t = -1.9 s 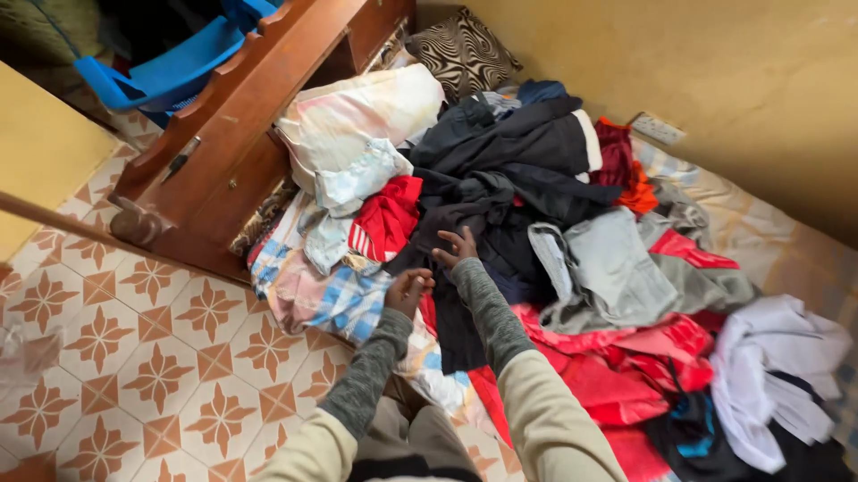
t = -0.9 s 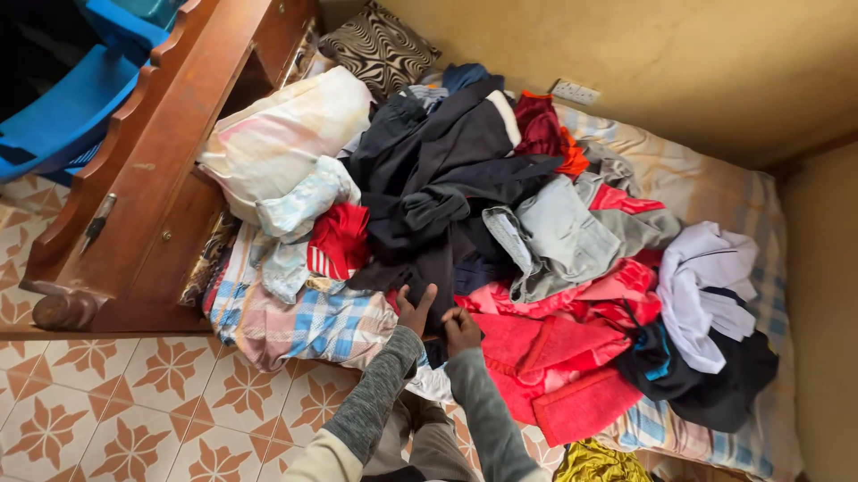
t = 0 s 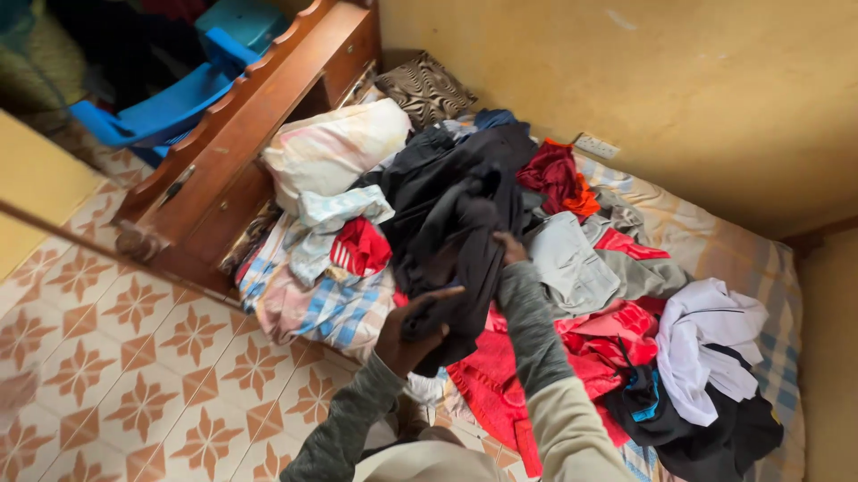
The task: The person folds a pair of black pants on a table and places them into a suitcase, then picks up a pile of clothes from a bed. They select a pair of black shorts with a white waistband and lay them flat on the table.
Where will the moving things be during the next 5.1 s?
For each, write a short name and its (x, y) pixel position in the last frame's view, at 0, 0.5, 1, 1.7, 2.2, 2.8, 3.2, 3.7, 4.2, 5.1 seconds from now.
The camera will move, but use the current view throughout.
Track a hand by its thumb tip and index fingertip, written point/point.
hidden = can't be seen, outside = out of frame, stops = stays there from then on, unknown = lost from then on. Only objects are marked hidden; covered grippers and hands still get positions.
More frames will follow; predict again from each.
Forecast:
black pants with white waistband: (459, 241) (458, 217) (400, 269) (352, 352) outside hidden hidden hidden hidden hidden
left hand: (449, 335)/(458, 297) (425, 291)/(401, 267) (343, 253)/(392, 253) (345, 370)/(313, 346) outside/(122, 466) unknown
right hand: (502, 230)/(493, 235) (511, 206)/(508, 185) (434, 306)/(422, 286) (373, 348)/(392, 314) (188, 412)/(188, 389) outside unknown

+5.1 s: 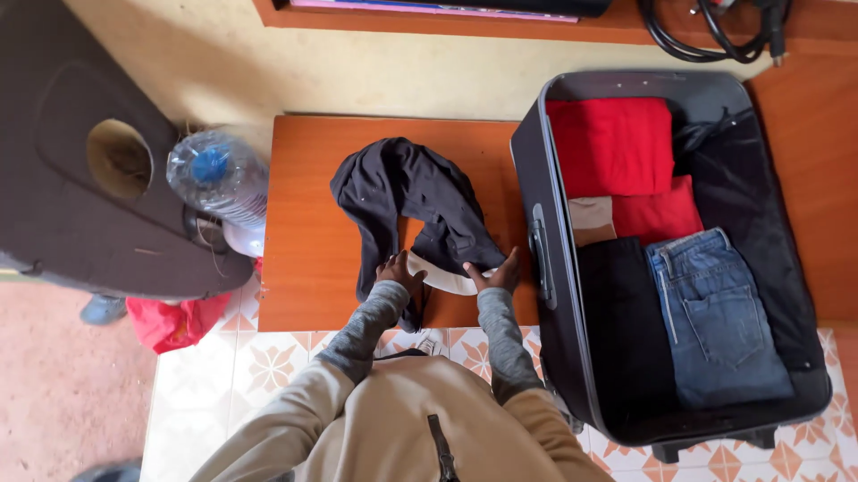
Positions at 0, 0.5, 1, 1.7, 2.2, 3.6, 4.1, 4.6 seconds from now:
black pants with white waistband: (413, 194) (419, 200) (433, 244) (431, 253) (422, 248) (431, 194) (427, 180) (407, 182)
left hand: (424, 273)/(403, 249) (451, 305)/(424, 238) (439, 271)/(440, 244) (423, 263)/(415, 251) (399, 249)/(396, 252) (324, 154)/(322, 150) (429, 263)/(413, 256) (328, 227)/(338, 227)
right hand: (465, 264)/(517, 245) (504, 239)/(497, 232) (546, 246)/(517, 233) (463, 265)/(484, 251) (405, 291)/(403, 270) (545, 190)/(559, 170) (438, 273)/(456, 252) (431, 289)/(427, 285)

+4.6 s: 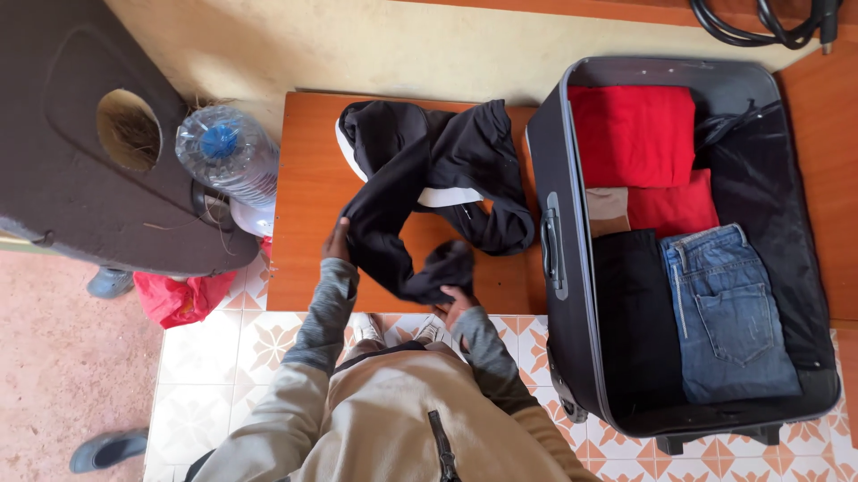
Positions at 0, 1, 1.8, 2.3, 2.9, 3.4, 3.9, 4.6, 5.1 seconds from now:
black pants with white waistband: (426, 174) (421, 163) (427, 183) (446, 192) (434, 192) (416, 199) (422, 216) (440, 218) (440, 206)
left hand: (344, 216)/(353, 217) (426, 302)/(433, 260) (431, 264)/(446, 263) (450, 292)/(455, 288) (429, 243)/(424, 240) (432, 225)/(422, 230) (402, 212)/(405, 213) (449, 279)/(447, 277) (372, 253)/(350, 238)
right hand: (445, 286)/(441, 280) (498, 210)/(507, 198) (441, 312)/(453, 281) (453, 345)/(470, 324) (482, 273)/(488, 263) (458, 246)/(468, 245) (505, 241)/(507, 250) (515, 282)/(523, 285) (469, 271)/(470, 268)

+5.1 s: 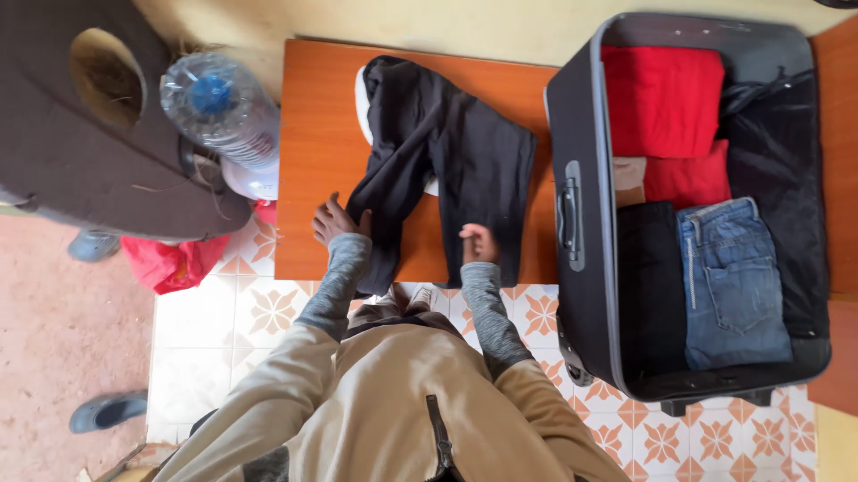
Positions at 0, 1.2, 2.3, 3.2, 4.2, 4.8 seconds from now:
black pants with white waistband: (436, 161) (445, 173) (452, 171) (434, 156) (453, 158) (453, 159)
left hand: (365, 212)/(340, 196) (392, 217)/(396, 217) (401, 250)/(404, 249) (392, 237)/(396, 228) (380, 220)/(380, 222) (396, 233)/(386, 232)
right hand: (466, 230)/(467, 226) (421, 224)/(423, 229) (435, 247)/(441, 245) (430, 213)/(433, 219) (468, 209)/(475, 212) (450, 229)/(452, 240)

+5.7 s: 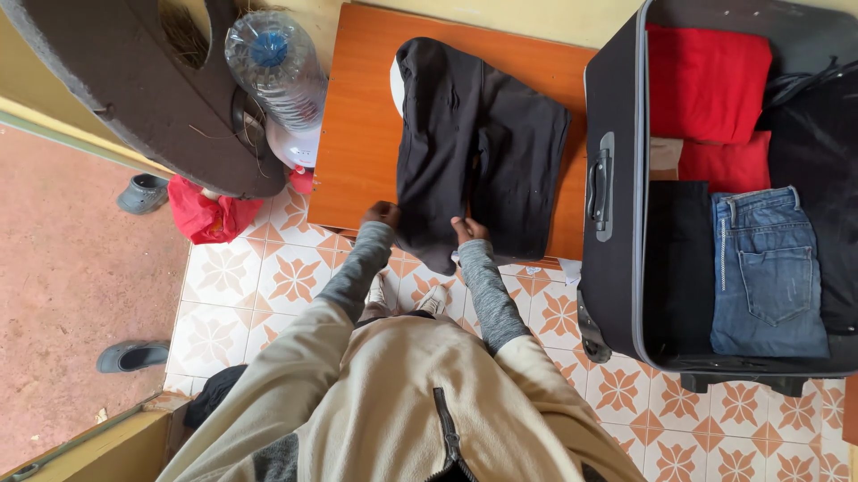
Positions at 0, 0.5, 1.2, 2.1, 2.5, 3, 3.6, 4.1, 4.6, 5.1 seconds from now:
black pants with white waistband: (473, 150) (454, 158) (461, 195) (479, 201) (467, 198) (473, 185) (455, 200) (459, 206) (458, 216) (448, 223)
left hand: (396, 205)/(393, 206) (383, 208)/(377, 211) (379, 238)/(378, 246) (407, 168)/(402, 178) (417, 147)/(390, 155) (394, 145)/(394, 131) (397, 189)/(377, 180) (401, 191)/(366, 160) (479, 153)/(455, 128) (482, 137)/(468, 118)
right hand: (449, 220)/(462, 237) (447, 220)/(456, 220) (437, 251)/(450, 248) (539, 198)/(549, 194) (531, 177)/(554, 182) (562, 180)/(556, 176) (481, 234)/(500, 229) (467, 280)/(479, 278) (464, 283)/(474, 283) (477, 211)/(481, 198)

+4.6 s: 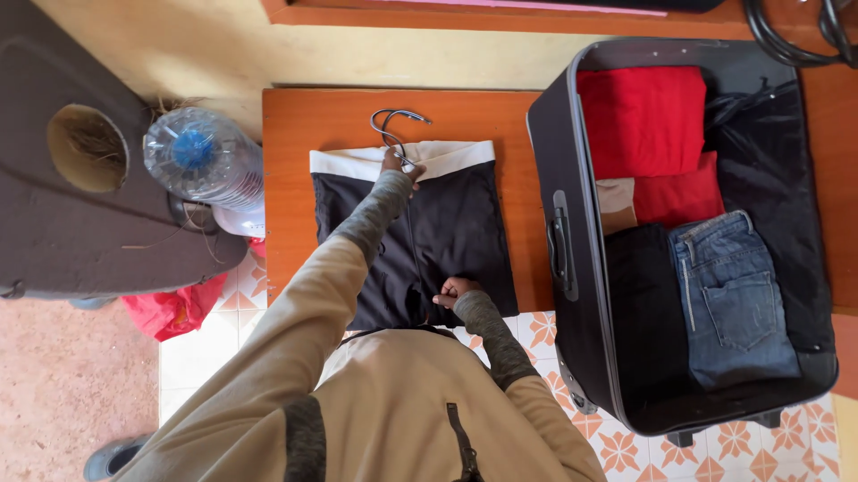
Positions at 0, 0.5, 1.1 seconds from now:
black pants with white waistband: (416, 234) (407, 243) (406, 260)
left hand: (424, 167)/(396, 146) (421, 153)/(405, 136) (384, 254)/(400, 256)
right hand: (434, 300)/(445, 297) (433, 226)/(435, 212) (428, 197)/(426, 198)

